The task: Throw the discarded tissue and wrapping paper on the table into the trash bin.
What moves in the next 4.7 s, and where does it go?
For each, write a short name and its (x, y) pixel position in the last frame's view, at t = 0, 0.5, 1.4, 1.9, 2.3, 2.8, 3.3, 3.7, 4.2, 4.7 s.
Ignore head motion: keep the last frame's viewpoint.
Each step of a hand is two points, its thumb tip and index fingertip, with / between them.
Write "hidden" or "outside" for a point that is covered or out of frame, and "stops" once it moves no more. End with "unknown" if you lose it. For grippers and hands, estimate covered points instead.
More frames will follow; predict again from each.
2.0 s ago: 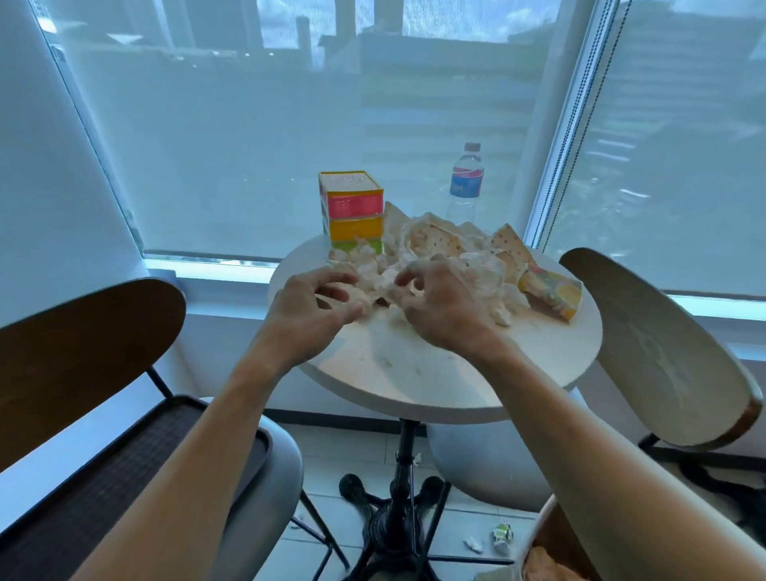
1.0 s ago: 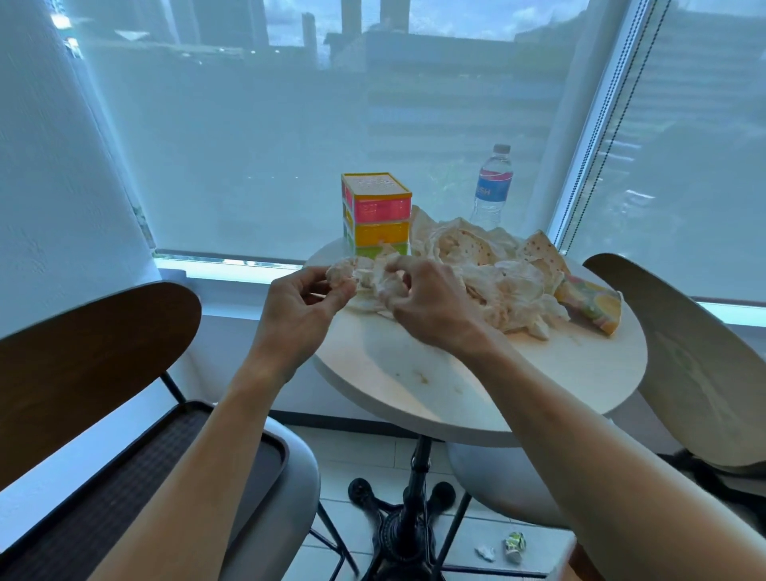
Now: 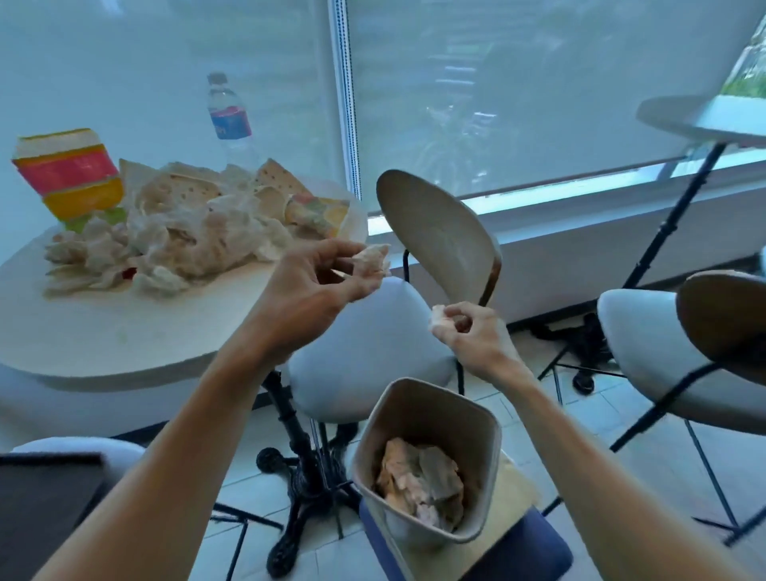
small crumpled tissue wad: (371, 261) (433, 375) hidden hidden hidden hidden hidden hidden hidden hidden
large thin white tissue: (209, 234) (209, 234) (209, 234) (217, 230) (163, 186) (91, 150) (127, 185) (178, 191) (372, 210) (440, 383)
torn white tissue piece: hidden hidden hidden hidden hidden hidden (91, 131) (126, 137) (271, 163) (415, 261)
left hand: (379, 277)/(384, 256) (444, 387)/(443, 377) (304, 290)/(311, 255) (170, 247)/(174, 228) (148, 215)/(137, 176) (106, 164)/(67, 112) (55, 145)/(49, 130) (95, 164)/(81, 149) (232, 182)/(229, 167) (374, 270)/(378, 260)
right hand: (434, 317)/(437, 311) (454, 395)/(455, 384) (341, 210)/(338, 209) (239, 232)/(233, 219) (197, 137)/(190, 123) (163, 92)/(128, 54) (170, 142)/(165, 109) (256, 142)/(243, 111) (456, 162)/(433, 125) (471, 335)/(454, 322)

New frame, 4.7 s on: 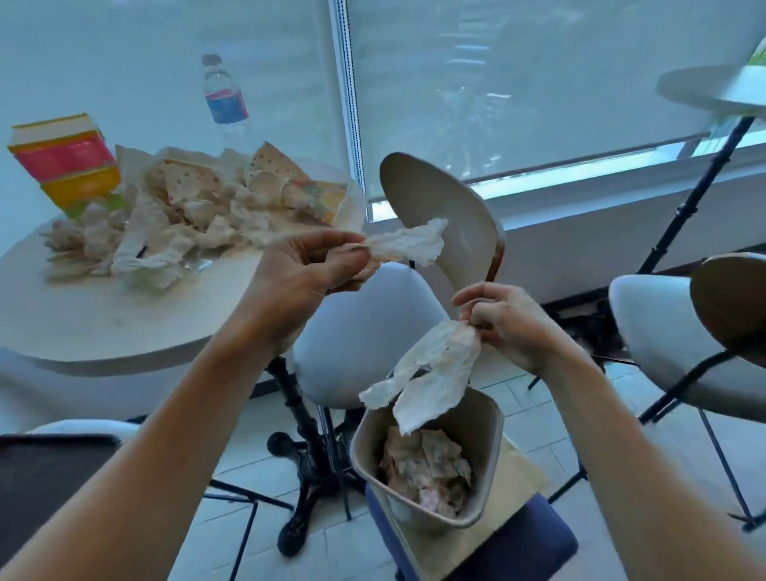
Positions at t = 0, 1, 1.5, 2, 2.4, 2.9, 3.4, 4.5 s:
large thin white tissue: (433, 369) (437, 455) stops
crumpled white napkin: (153, 264) (153, 264) (183, 232) (89, 219) (34, 167) (29, 201) (58, 210) (426, 324)
small white tissue clump: hidden hidden hidden hidden (128, 232) (149, 243) (155, 200) hidden
left hand: (365, 254)/(368, 244) (398, 343)/(391, 322) (168, 212)/(169, 209) (60, 210)/(65, 202) (26, 153)/(80, 156) (54, 194)/(59, 179) (83, 201)/(93, 191) (420, 318)/(417, 321)
right hand: (470, 321)/(452, 307) (391, 302)/(377, 301) (202, 249)/(203, 234) (106, 195)/(104, 205) (81, 130)/(54, 115) (149, 227)/(135, 208) (140, 188)/(157, 178) (434, 372)/(437, 353)

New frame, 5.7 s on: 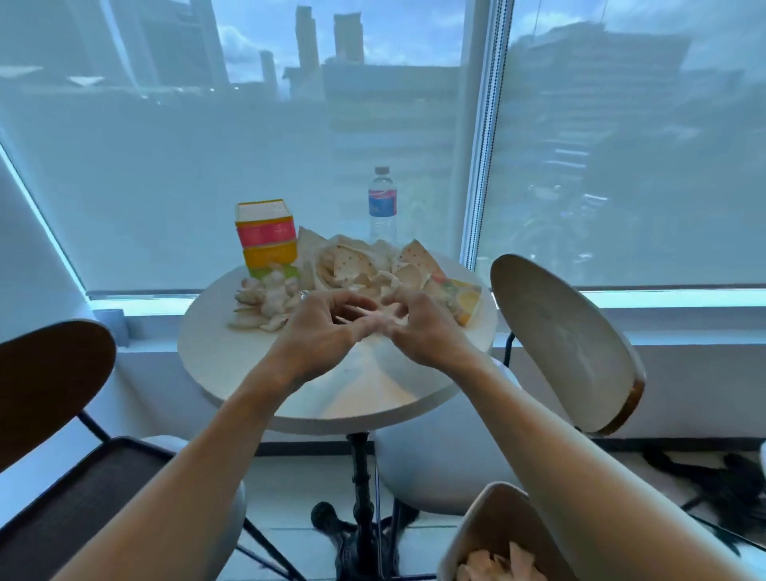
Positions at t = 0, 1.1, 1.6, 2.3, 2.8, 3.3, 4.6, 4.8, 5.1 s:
small tissue ball: (373, 319) (316, 301) (371, 300) (535, 407) hidden hidden hidden hidden hidden
crumpled white tissue piece: hidden (384, 280) (440, 272) (541, 506) hidden hidden hidden hidden hidden
long twisted white tissue: (393, 310) (393, 310) (393, 310) (393, 310) (393, 310) (393, 310) (323, 269) (335, 275) (395, 295)
left hand: (384, 317)/(383, 310) (304, 302)/(308, 294) (371, 304)/(373, 293) (579, 440)/(558, 424) (577, 564)/(527, 503) (491, 381)/(488, 360) (308, 254)/(313, 248) (309, 250)/(320, 247) (358, 266)/(363, 268)
right hand: (375, 316)/(379, 301) (379, 267)/(383, 268) (435, 250)/(445, 262) (534, 486)/(541, 492) (566, 478)/(564, 477) (469, 338)/(460, 331) (318, 289)/(320, 270) (342, 303)/(340, 291) (425, 340)/(426, 324)

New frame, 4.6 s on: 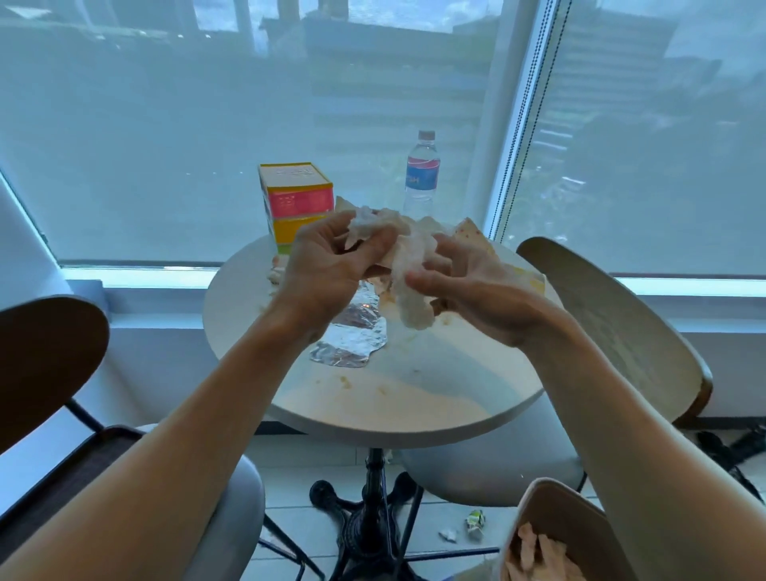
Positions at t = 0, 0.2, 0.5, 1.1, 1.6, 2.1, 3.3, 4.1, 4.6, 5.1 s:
long twisted white tissue: (405, 252) (420, 259) (492, 285) (631, 433) (600, 525) hidden hidden outside stops
silver foil wrapper: (352, 332) (352, 332) (352, 332) (352, 332) (352, 332) (352, 332) (412, 304) (667, 387) (725, 471) outside
crushed colorful paper cup: (527, 283) (527, 283) (527, 283) (527, 283) (527, 283) (527, 283) (502, 270) (648, 384) (593, 527) (585, 551)
left hand: (391, 232)/(398, 224) (395, 227)/(406, 224) (463, 250)/(472, 254) (665, 436)/(681, 440) (688, 521)/(651, 471) (566, 387)/(555, 369) (399, 292)/(380, 256) (644, 354)/(636, 336) (692, 437)/(696, 423) (627, 538)/(610, 507)
right hand: (404, 276)/(394, 251) (422, 292)/(419, 278) (526, 340)/(524, 321) (718, 486)/(707, 472) (683, 525)/(679, 511) (590, 472)/(577, 444) (507, 269)/(491, 260) (703, 358)/(700, 344) (637, 508)/(630, 493) (650, 462)/(647, 455)

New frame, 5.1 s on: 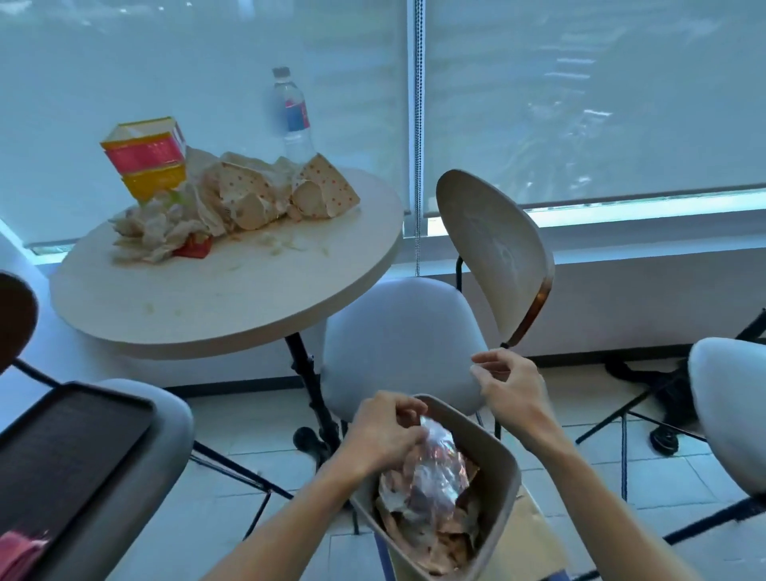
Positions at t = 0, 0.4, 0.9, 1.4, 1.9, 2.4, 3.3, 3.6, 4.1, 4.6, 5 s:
crushed colorful paper cup: (455, 452) (452, 468) stops
crushed dotted paper cup: (247, 196) (247, 196) (247, 196) (250, 198) (248, 192) (294, 223) (420, 405) (424, 485) (411, 500) stops
tiny tissue scrap: (275, 243) (275, 243) (275, 243) (270, 235) (263, 199) (355, 242) hidden hidden hidden hidden hidden
narrow white tissue strip: hidden hidden hidden hidden hidden hidden (278, 258) (278, 258) (278, 258) (278, 254) (204, 202)
left hand: (432, 427)/(431, 404) (392, 320)/(396, 304) (244, 215)/(243, 208) (231, 197)/(231, 170) (230, 190)/(232, 196) (265, 218)/(260, 221) (410, 434)/(400, 434) (422, 464)/(410, 446) (324, 300)/(326, 284) (195, 223)/(194, 199) (213, 208)/(215, 203)
right hand: (473, 363)/(469, 357) (411, 271)/(406, 267) (289, 225)/(294, 218) (270, 235)/(274, 240) (275, 202)/(271, 216) (356, 243)/(353, 258) (443, 398)/(442, 399) (447, 370)/(440, 371) (322, 244)/(318, 245) (277, 242)/(279, 247) (235, 198)/(223, 197)

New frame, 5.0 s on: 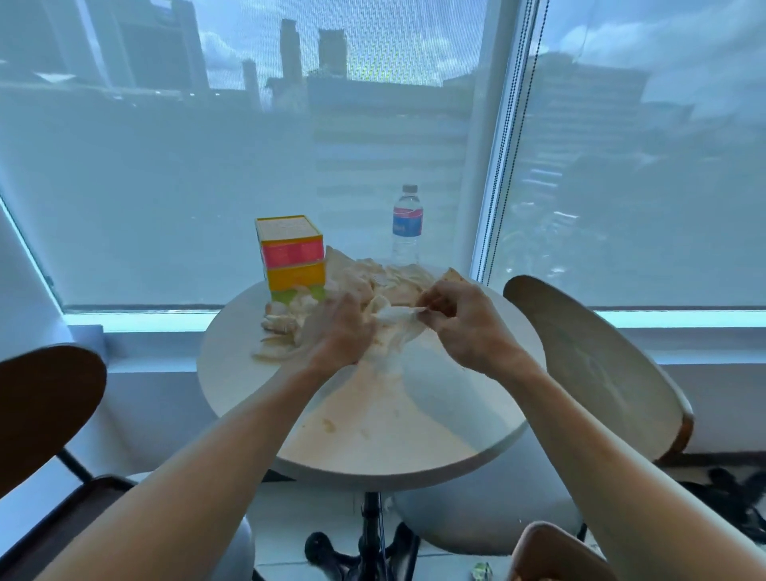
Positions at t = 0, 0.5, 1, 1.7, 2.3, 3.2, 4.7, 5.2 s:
narrow white tissue strip: (397, 316) (365, 272) (285, 279) (413, 329) (693, 473) outside hidden hidden
red sauce packet: (345, 352) (345, 352) (339, 355) (464, 340) (664, 535) outside hidden hidden
crumpled white tissue wad: hidden hidden hidden hidden hidden hidden (315, 315) (356, 308)
thin translucent tissue strip: hidden hidden hidden hidden hidden hidden (355, 305) (429, 298)
left hand: (377, 315)/(375, 309) (359, 287)/(365, 259) (307, 285)/(300, 279) (411, 337)/(407, 329) (665, 466)/(671, 454) (634, 556)/(605, 490) (327, 327)/(330, 306) (359, 307)/(360, 292)
right hand: (418, 312)/(415, 313) (383, 276)/(374, 267) (342, 342)/(353, 347) (466, 328)/(473, 337) (636, 509)/(646, 524) (639, 476)/(629, 471) (353, 295)/(347, 289) (470, 268)/(461, 262)

